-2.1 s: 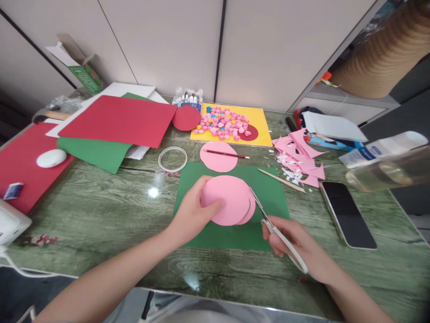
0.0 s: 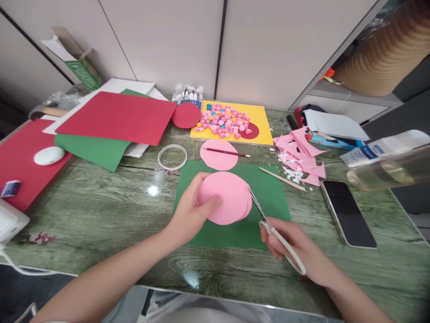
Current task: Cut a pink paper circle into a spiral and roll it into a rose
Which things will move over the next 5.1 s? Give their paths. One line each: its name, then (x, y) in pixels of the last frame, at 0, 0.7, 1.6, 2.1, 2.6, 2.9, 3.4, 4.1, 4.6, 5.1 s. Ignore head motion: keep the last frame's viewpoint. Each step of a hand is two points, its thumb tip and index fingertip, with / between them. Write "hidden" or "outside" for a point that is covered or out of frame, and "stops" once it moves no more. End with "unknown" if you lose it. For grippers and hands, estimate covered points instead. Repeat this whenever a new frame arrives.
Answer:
pink paper circle: (224, 197) (224, 197) (226, 199) (226, 196) (227, 200) (225, 195) (226, 193) (219, 185) (207, 178) (210, 181)
white-handled scissors: (265, 223) (264, 221) (264, 222) (264, 221) (264, 221) (266, 219) (305, 176) (255, 221) (257, 206) (253, 206)
left hand: (221, 196)/(218, 185) (222, 196)/(217, 185) (225, 196)/(221, 186) (222, 194)/(219, 186) (223, 198)/(222, 188) (221, 194)/(219, 185) (222, 191)/(219, 184) (216, 184)/(211, 177) (205, 176)/(204, 167) (208, 180)/(208, 172)
right hand: (264, 233)/(269, 246) (262, 232)/(265, 244) (264, 233)/(264, 244) (262, 231)/(265, 244) (263, 232)/(266, 244) (262, 228)/(270, 242) (327, 178)/(292, 186) (269, 243)/(254, 252) (269, 209)/(259, 242) (261, 203)/(248, 233)

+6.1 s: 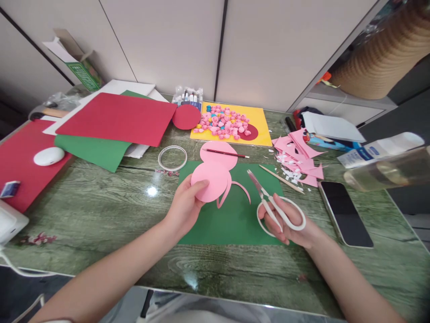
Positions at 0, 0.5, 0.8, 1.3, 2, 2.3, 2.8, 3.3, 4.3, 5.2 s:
white-handled scissors: (263, 195) (249, 203) (249, 205) (247, 198) (242, 196) (240, 196) (239, 202) (242, 208) (241, 212) (230, 163)
right hand: (269, 196)/(258, 218) (255, 202)/(243, 224) (255, 205)/(246, 226) (256, 198)/(242, 220) (250, 194)/(236, 216) (247, 193)/(235, 214) (251, 200)/(236, 228) (247, 206)/(238, 233) (243, 210)/(236, 234) (232, 176)/(231, 174)

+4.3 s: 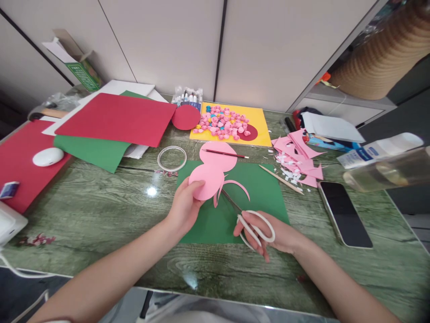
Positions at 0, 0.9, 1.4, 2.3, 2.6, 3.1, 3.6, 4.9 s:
pink paper circle: (206, 181) (205, 181) (205, 182) (216, 182) (210, 178) (219, 189) stops
white-handled scissors: (240, 213) (229, 164) (263, 154) (262, 207) (256, 217) (254, 213) stops
left hand: (204, 181)/(203, 175) (203, 181)/(203, 175) (204, 181)/(203, 176) (217, 188)/(206, 174) (212, 185)/(201, 172) (221, 196)/(209, 180) (220, 199)/(209, 183) (216, 197)/(213, 183)
right hand: (242, 210)/(235, 235) (231, 176)/(230, 174) (255, 167)/(259, 163) (273, 230)/(259, 233) (263, 232)/(259, 242) (264, 228)/(252, 236) (262, 229)/(252, 237) (255, 226)/(248, 235)

